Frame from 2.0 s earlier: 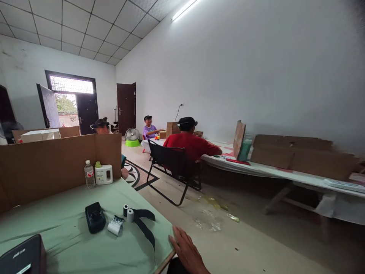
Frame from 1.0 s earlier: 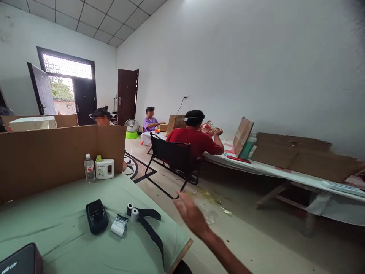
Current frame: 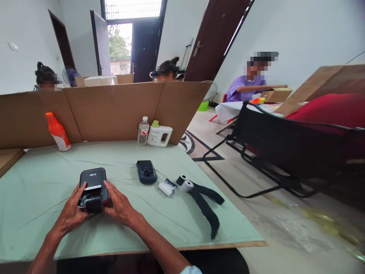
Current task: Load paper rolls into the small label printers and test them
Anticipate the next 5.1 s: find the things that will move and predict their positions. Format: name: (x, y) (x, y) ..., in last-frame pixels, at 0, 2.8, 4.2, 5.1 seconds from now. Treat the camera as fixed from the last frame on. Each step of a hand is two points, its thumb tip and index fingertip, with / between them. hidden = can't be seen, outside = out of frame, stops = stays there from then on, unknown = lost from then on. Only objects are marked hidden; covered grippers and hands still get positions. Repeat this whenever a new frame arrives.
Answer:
black and red label printer: (93, 189) (89, 173) stops
right hand: (103, 211)/(104, 181) (164, 178)/(158, 172) (160, 191)/(156, 186) (159, 191)/(155, 187)

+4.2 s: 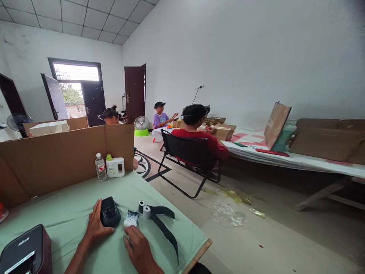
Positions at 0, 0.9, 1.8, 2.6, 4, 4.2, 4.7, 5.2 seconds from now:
small dark blue label printer: (110, 212) (110, 211) (110, 210) (108, 212) (94, 245) stops
left hand: (109, 228)/(102, 198) (110, 228)/(101, 199) (111, 228)/(101, 198) (109, 231)/(101, 198) (91, 268)/(82, 231) (93, 270)/(84, 229) (93, 267)/(91, 240) (87, 253)/(93, 242)
right hand: (128, 238)/(122, 234) (127, 239)/(121, 236) (126, 239)/(122, 237) (120, 231)/(120, 211) (104, 263)/(102, 236) (102, 262)/(100, 236) (100, 258)/(98, 237) (101, 247)/(96, 238)

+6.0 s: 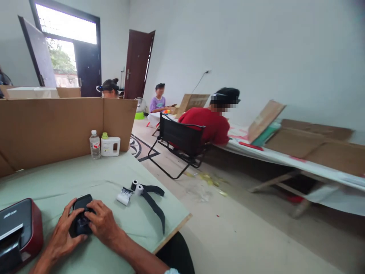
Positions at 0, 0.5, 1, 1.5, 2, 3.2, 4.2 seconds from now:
left hand: (82, 230)/(83, 211) (83, 230)/(81, 205) (85, 240)/(80, 208) (85, 242)/(81, 212) (83, 238)/(80, 214) (86, 244)/(78, 208) (85, 243)/(79, 210)
right hand: (88, 220)/(82, 217) (91, 224)/(83, 216) (94, 228)/(84, 224) (94, 228)/(85, 222) (94, 228)/(87, 214) (96, 225)/(88, 216) (94, 225)/(90, 209)

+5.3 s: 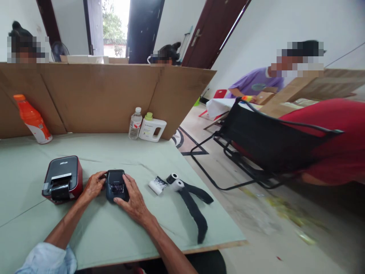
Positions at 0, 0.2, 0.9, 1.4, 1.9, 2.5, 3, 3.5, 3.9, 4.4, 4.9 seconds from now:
left hand: (106, 180)/(109, 174) (107, 180)/(109, 172) (108, 181)/(109, 170) (107, 182)/(109, 171) (106, 180)/(110, 169) (110, 181)/(113, 170) (110, 177)/(114, 168) (110, 172)/(115, 167) stops
right hand: (116, 199)/(122, 175) (116, 199)/(123, 175) (115, 200)/(124, 174) (115, 200)/(124, 174) (115, 200)/(123, 173) (115, 200)/(123, 173) (115, 199)/(126, 172) (121, 190)/(121, 176) (117, 190)/(114, 183) (120, 185)/(114, 184) (123, 177)/(119, 177)

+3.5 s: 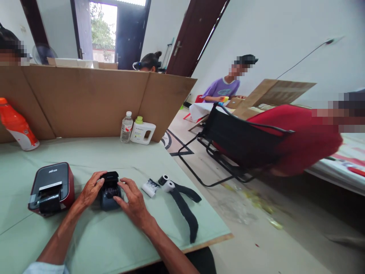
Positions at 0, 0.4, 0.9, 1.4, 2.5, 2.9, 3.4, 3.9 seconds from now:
white paper roll with printed end: (150, 188) (150, 188) (150, 188) (150, 188) (150, 184) (147, 185) (143, 190) (150, 198)
black printed paper roll: hidden hidden hidden (112, 185) (137, 180) stops
right hand: (115, 196)/(115, 182) (111, 196)/(108, 190) (114, 192)/(108, 190) (117, 182)/(113, 182) (150, 185)/(151, 181) (148, 187)/(148, 188) (147, 193)/(150, 193) (152, 199)/(155, 205)

